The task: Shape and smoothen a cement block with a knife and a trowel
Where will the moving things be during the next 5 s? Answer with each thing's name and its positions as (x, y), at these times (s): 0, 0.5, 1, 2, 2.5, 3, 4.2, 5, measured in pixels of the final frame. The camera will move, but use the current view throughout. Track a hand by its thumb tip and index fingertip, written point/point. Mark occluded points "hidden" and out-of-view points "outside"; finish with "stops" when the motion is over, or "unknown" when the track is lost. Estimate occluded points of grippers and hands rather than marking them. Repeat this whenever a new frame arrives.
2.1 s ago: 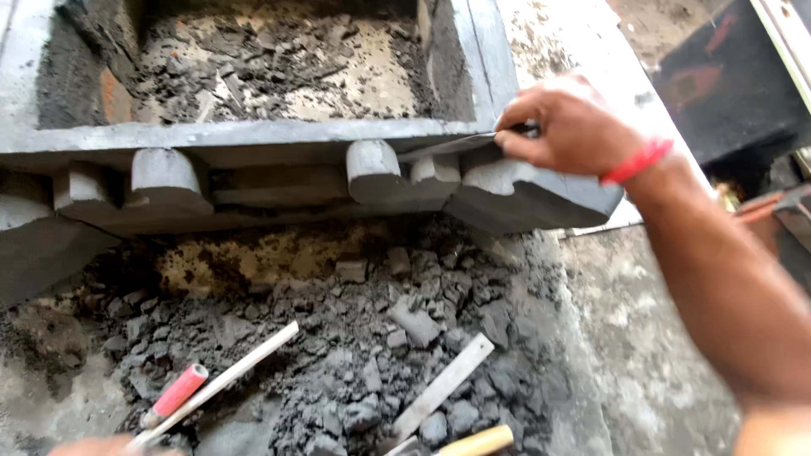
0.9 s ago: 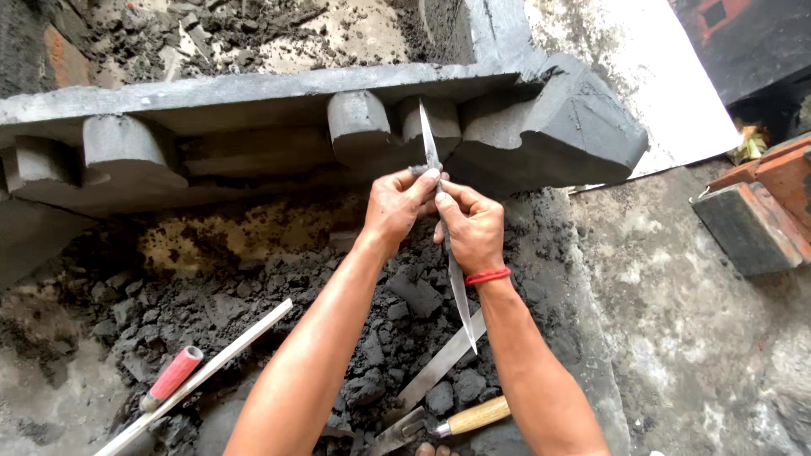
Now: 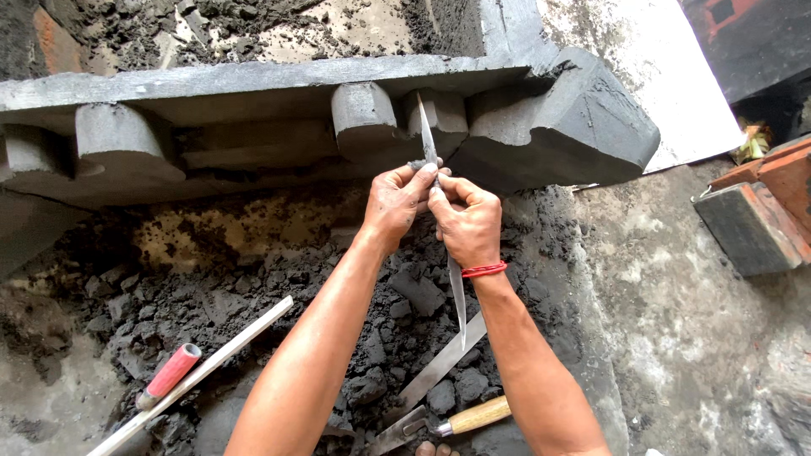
long thin double-ended steel knife: (444, 222) (439, 225) (434, 226) (449, 287) (418, 232) (413, 227) (403, 224) (414, 227)
left hand: (438, 166)/(441, 164) (429, 167)/(437, 165) (425, 166)/(434, 180) (426, 167)/(433, 182) (420, 173)/(410, 156) (414, 164)/(405, 152) (391, 167)/(392, 173) (416, 162)/(404, 152)
right hand: (434, 193)/(434, 177) (426, 193)/(427, 178) (421, 194)/(423, 178) (440, 277)/(440, 255) (419, 202)/(408, 186) (413, 195)/(404, 181) (396, 197)/(396, 181) (401, 201)/(405, 193)

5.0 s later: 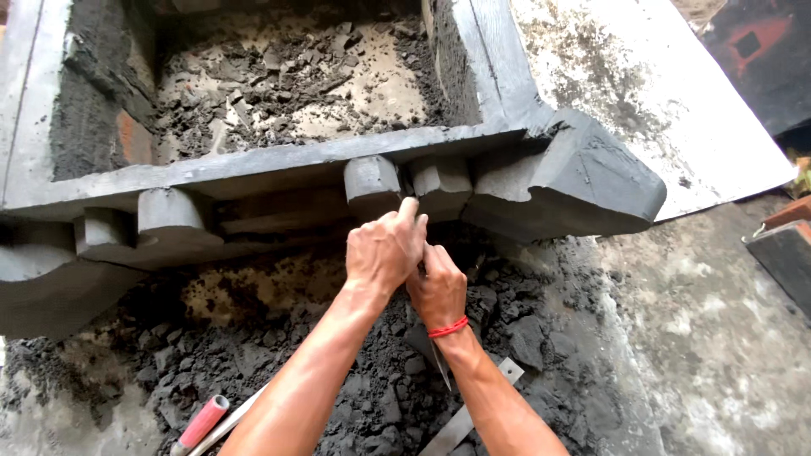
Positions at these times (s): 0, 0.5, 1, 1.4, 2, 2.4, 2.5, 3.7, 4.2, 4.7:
long thin double-ended steel knife: (423, 281) (422, 292) (453, 368) (442, 325) (420, 278) (412, 282) (414, 283) (436, 290) (453, 358) (424, 276)
left hand: (420, 222)/(411, 212) (408, 231)/(408, 188) (447, 292)/(424, 314) (423, 248)/(429, 261) (419, 241)/(419, 234) (411, 238)/(413, 239) (413, 238)/(415, 242) (417, 239)/(415, 197) (414, 245)/(420, 272) (419, 238)/(421, 247)
right hand: (411, 256)/(415, 249) (415, 267)/(419, 250) (446, 365)/(446, 345) (436, 300)/(431, 280) (419, 257)/(412, 244) (408, 254)/(404, 241) (408, 254)/(407, 241) (428, 272)/(432, 255) (444, 346)/(440, 330) (417, 252)/(417, 238)

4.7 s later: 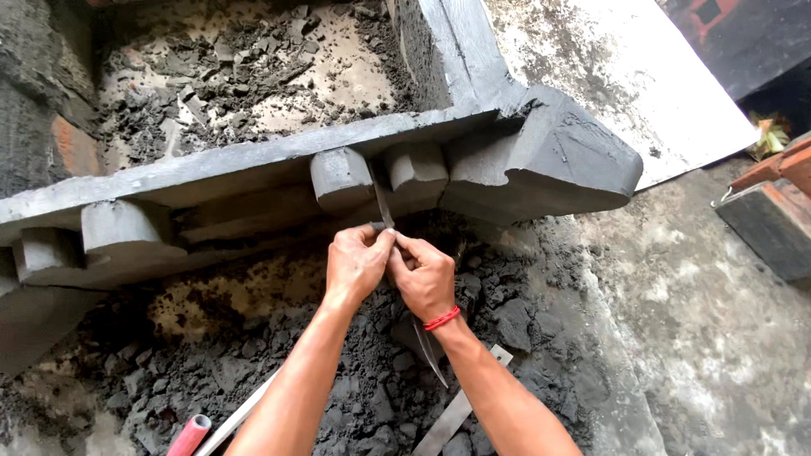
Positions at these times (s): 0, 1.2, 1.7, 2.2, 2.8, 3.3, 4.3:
long thin double-ended steel knife: (402, 272) (401, 269) (430, 322) (531, 400) outside (608, 440) (562, 423)
palm-sized lump of dark cement: hidden hidden hidden (420, 348) (420, 348) outside outside
left hand: (393, 233)/(397, 242) (394, 225)/(394, 241) (408, 234)/(409, 252) (427, 262)/(402, 236) (453, 312)/(448, 290) (449, 443)/(461, 413) outside/(286, 442)
right hand: (392, 249)/(391, 234) (390, 249)/(391, 235) (414, 297)/(411, 281) (518, 388)/(520, 365) outside/(573, 442) (591, 428)/(591, 407) outside

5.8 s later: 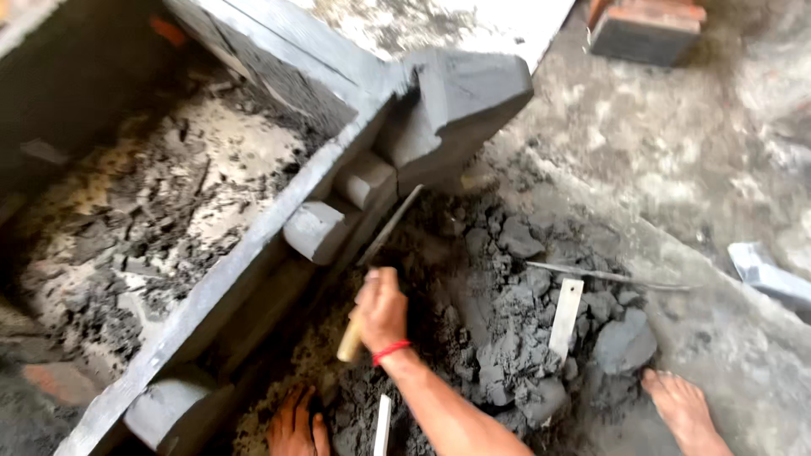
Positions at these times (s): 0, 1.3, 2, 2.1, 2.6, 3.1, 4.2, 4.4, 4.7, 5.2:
trowel with wooden handle: (371, 272) (358, 275) (357, 278) (356, 279) (357, 259) (361, 261) (365, 268) (362, 271) (357, 276) (356, 285)
right hand: (378, 276)/(371, 289) (352, 272)/(349, 285) (348, 269)/(348, 286) (349, 272)/(349, 288) (353, 255)/(356, 270) (355, 253)/(362, 271) (357, 255)/(361, 274) (357, 261)/(358, 279) (351, 266)/(350, 283) (350, 274)/(350, 295)

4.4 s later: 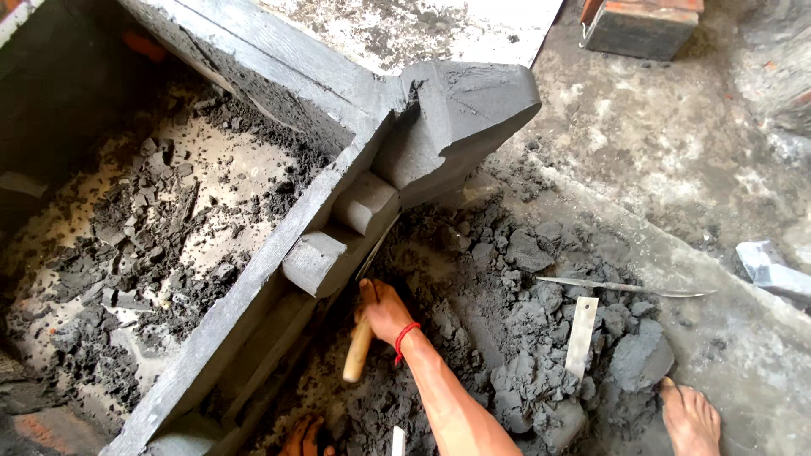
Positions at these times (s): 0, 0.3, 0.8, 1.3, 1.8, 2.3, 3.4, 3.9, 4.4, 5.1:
trowel with wooden handle: (365, 286) (361, 294) (359, 301) (359, 288) (374, 295) (346, 346) (360, 293) (363, 280) (366, 284) (380, 372)
right hand: (360, 281)/(362, 300) (355, 289)/(355, 306) (353, 296)/(355, 318) (352, 280)/(355, 299) (372, 287)/(368, 302) (344, 329)/(343, 348) (355, 284)/(354, 300) (356, 277)/(362, 295) (359, 277)/(361, 294) (370, 352)/(382, 375)

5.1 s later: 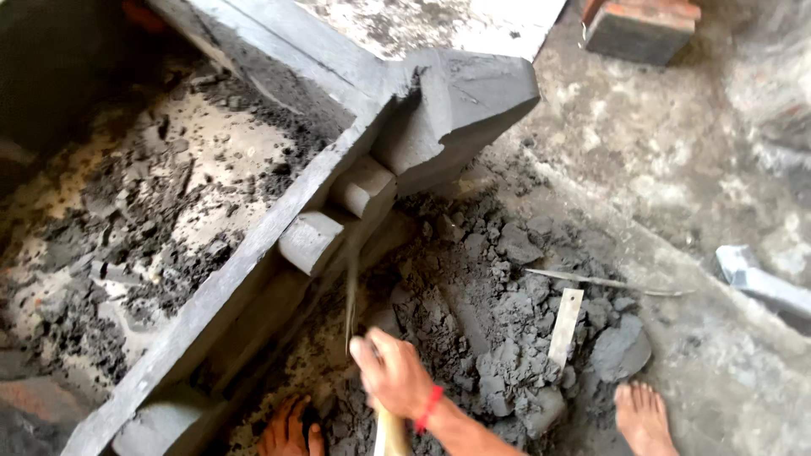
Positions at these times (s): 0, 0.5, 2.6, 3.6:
trowel with wooden handle: (365, 355) (533, 401) (497, 160) (490, 171)
right hand: (357, 335)/(367, 359) (516, 398)/(538, 399) (508, 182)/(498, 168) (500, 189)/(493, 182)

